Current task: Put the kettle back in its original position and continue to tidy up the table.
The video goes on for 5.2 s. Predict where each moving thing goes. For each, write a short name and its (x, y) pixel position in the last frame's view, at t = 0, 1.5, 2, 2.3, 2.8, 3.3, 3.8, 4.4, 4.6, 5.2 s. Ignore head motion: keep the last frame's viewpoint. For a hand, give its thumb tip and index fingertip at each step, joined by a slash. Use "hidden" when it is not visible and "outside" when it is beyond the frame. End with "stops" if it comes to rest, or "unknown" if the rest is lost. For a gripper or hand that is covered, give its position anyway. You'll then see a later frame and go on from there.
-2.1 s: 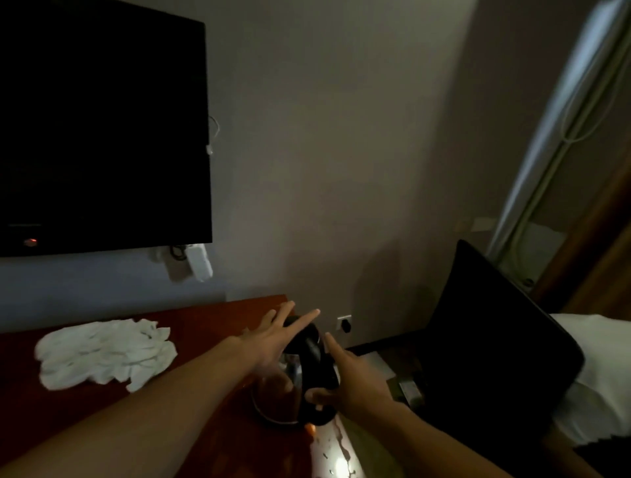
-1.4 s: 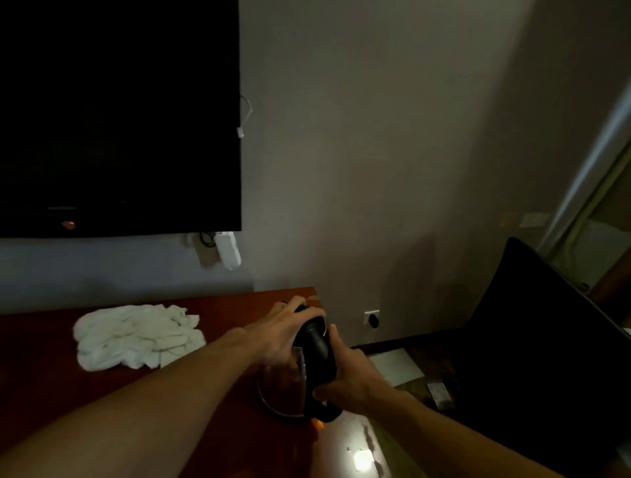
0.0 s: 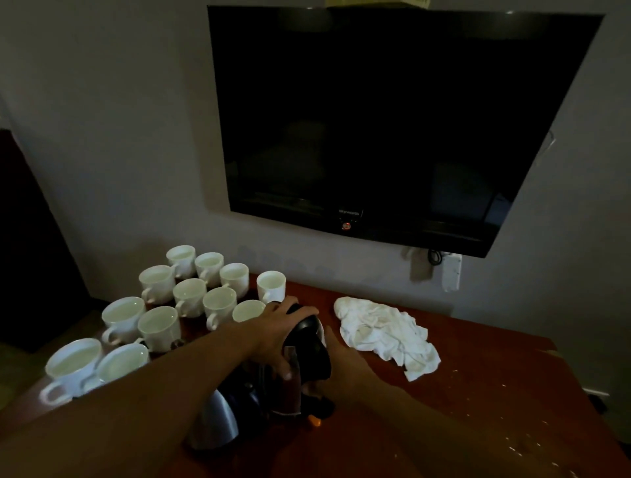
white cloth: (387, 335) (384, 336) (418, 374) (489, 472) outside outside (519, 356) (552, 409) outside outside
left hand: (290, 377)/(318, 310) (375, 310)/(368, 299) (407, 348)/(394, 331) (474, 447)/(447, 414) outside (554, 462)/(532, 437) (510, 328)/(499, 321) (539, 380)/(525, 371) (610, 468)/(583, 445) outside
right hand: (301, 383)/(318, 323) (380, 326)/(375, 316) (420, 363)/(411, 344) (492, 460)/(480, 425) outside (588, 475)/(557, 446) (526, 334)/(516, 329) (563, 390)/(553, 378) outside/(619, 465) outside

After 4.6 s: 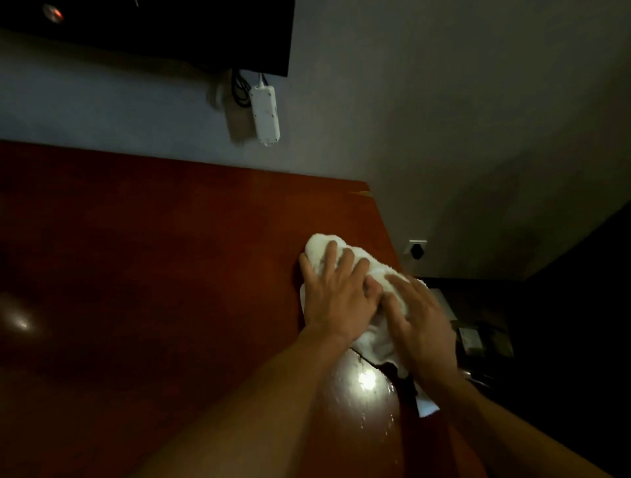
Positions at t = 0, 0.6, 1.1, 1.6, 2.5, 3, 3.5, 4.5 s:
white cloth: (375, 313) outside (152, 284) (194, 163) (327, 345) (387, 471) (328, 302) outside
left hand: (373, 279)/(362, 267) (257, 418)/(263, 356) (165, 247)/(171, 234) (190, 161)/(185, 158) (313, 297)/(302, 278) (351, 374)/(336, 341) (306, 279)/(301, 269) outside/(1, 407)
right hand: (387, 293)/(387, 275) (281, 421)/(285, 384) (187, 253)/(193, 238) (203, 151)/(204, 148) (331, 308)/(331, 283) (376, 392)/(371, 351) (329, 277)/(327, 259) outside

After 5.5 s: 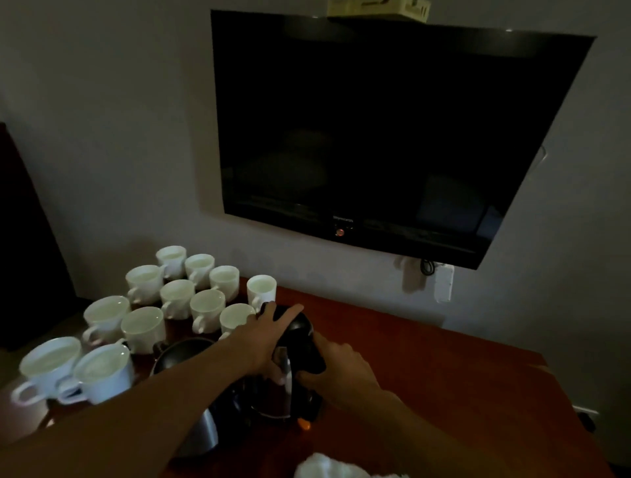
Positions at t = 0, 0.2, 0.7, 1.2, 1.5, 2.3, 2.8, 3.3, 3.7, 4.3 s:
shiny steel kettle with orange switch: (285, 367) (311, 360) (431, 359) (513, 352) (541, 357) (548, 353) stops
brushed steel kettle with black lid: (200, 409) (200, 409) (200, 409) (200, 409) (200, 409) (200, 409) (192, 402) (223, 389) (343, 363) (464, 347)
left hand: (280, 380)/(301, 302) (310, 366)/(329, 296) (438, 355)/(462, 301) (520, 343)/(550, 307) (543, 352)/(579, 310) (297, 333)/(308, 271) (197, 341)/(178, 307) (245, 335)/(226, 332) (366, 312)/(345, 303) (493, 305)/(483, 304)
right hand: (295, 371)/(304, 339) (325, 356)/(330, 333) (461, 357)/(461, 346) (542, 351)/(543, 335) (567, 352)/(578, 341) (335, 315)/(366, 296) (180, 396)/(209, 372) (247, 379)/(240, 364) (376, 356)/(370, 337) (491, 338)/(496, 327)

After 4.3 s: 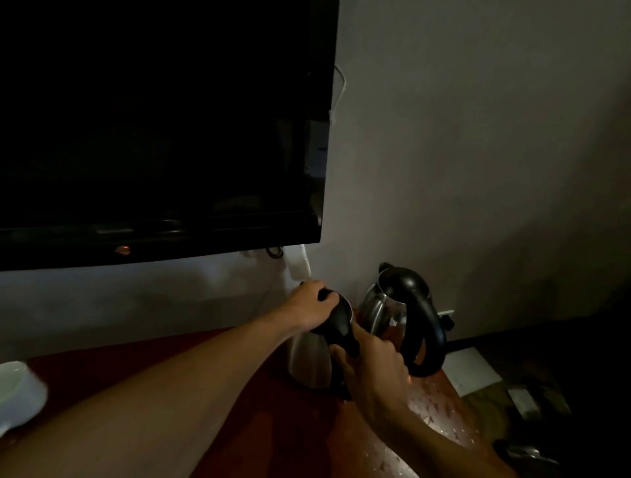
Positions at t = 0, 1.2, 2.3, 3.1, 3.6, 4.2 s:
brushed steel kettle with black lid: (321, 345) (337, 331) stops
white cup: (18, 394) (18, 394) (1, 393) (226, 352) (254, 347) (254, 351)
white cup: outside outside outside (172, 368) (220, 352) (202, 355)
left hand: (335, 292)/(328, 289) outside outside (184, 385)/(168, 340) (232, 360)/(211, 328) (134, 340)/(102, 314)
right hand: (333, 347)/(338, 327) outside/(42, 352) outside/(17, 365) (208, 372)/(232, 325) (241, 369)/(257, 324) (189, 345)/(222, 310)

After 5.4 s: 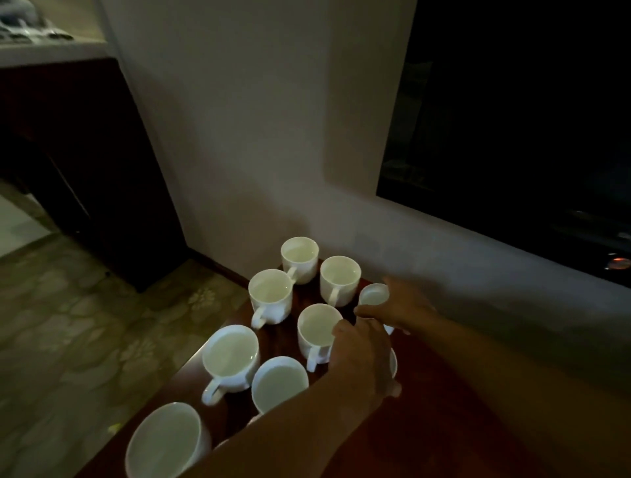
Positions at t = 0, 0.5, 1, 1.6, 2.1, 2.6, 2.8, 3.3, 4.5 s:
white cup: (376, 304) (396, 319) (512, 386) outside outside outside stops
white cup: (387, 363) (381, 363) (423, 405) outside outside outside stops
white cup: (340, 279) (340, 279) (340, 279) (340, 279) (340, 279) (340, 279) (340, 279) (340, 279) (376, 293)
white cup: (318, 332) (318, 332) (318, 332) (318, 332) (318, 332) (318, 332) (318, 332) (318, 332) (359, 319)
left hand: (393, 387)/(372, 324) (380, 379)/(357, 331) (451, 432)/(417, 369) outside outside outside outside/(580, 380) (359, 372)/(318, 317) (375, 339)/(350, 291)
right hand: (350, 313)/(382, 281) (378, 331)/(396, 303) (503, 405)/(517, 345) outside outside outside outside (421, 379)/(436, 312) (363, 310)/(377, 282)

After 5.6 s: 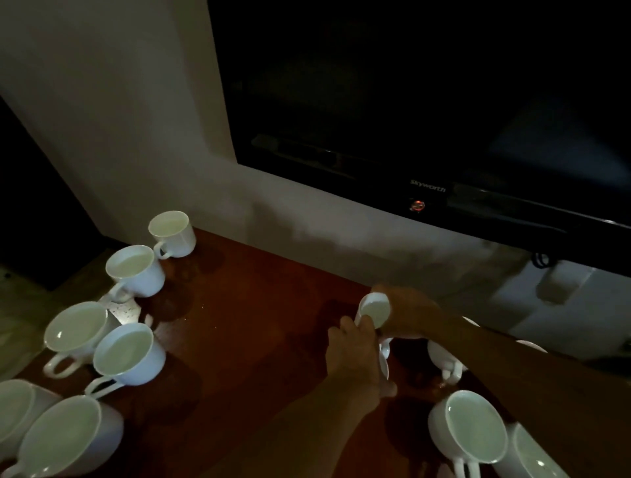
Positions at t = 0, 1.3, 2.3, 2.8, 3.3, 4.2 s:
white cup: (375, 315) hidden hidden (383, 341) stops
white cup: (380, 363) hidden hidden (379, 387) stops
white cup: (136, 271) (136, 271) (162, 271) (280, 288) (321, 302) (341, 316)
white cup: (81, 333) (81, 333) (102, 322) (197, 298) (276, 346) (324, 371)
left hand: (393, 382)/(367, 321) (172, 298)/(145, 260) (140, 303)/(131, 276) (230, 286)/(212, 264) (311, 332)/(285, 304) (343, 326)/(304, 300)
right hand: (373, 336)/(374, 302) (189, 278)/(215, 234) (144, 284)/(169, 266) (260, 296)/(285, 266) (310, 313)/(327, 276) (314, 291)/(341, 267)

